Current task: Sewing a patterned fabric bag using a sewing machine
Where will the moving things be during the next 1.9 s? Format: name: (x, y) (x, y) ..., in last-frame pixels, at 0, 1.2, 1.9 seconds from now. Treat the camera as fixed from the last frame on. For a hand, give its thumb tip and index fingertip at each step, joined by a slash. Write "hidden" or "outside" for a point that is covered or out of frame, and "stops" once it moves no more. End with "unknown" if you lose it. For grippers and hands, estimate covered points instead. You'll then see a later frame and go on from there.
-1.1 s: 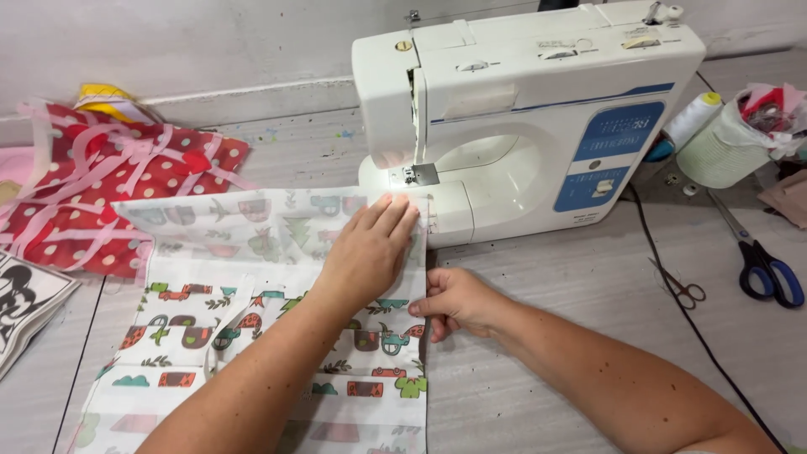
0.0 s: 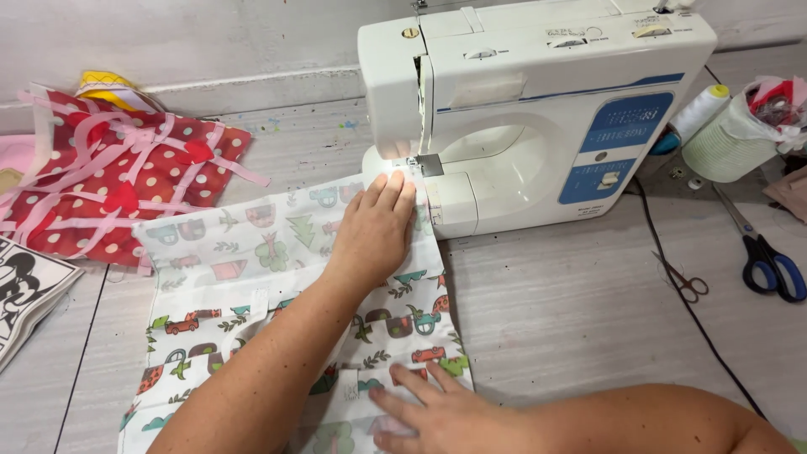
right hand: outside/(378, 432) (415, 279)/(428, 288) (413, 274)/(434, 281)

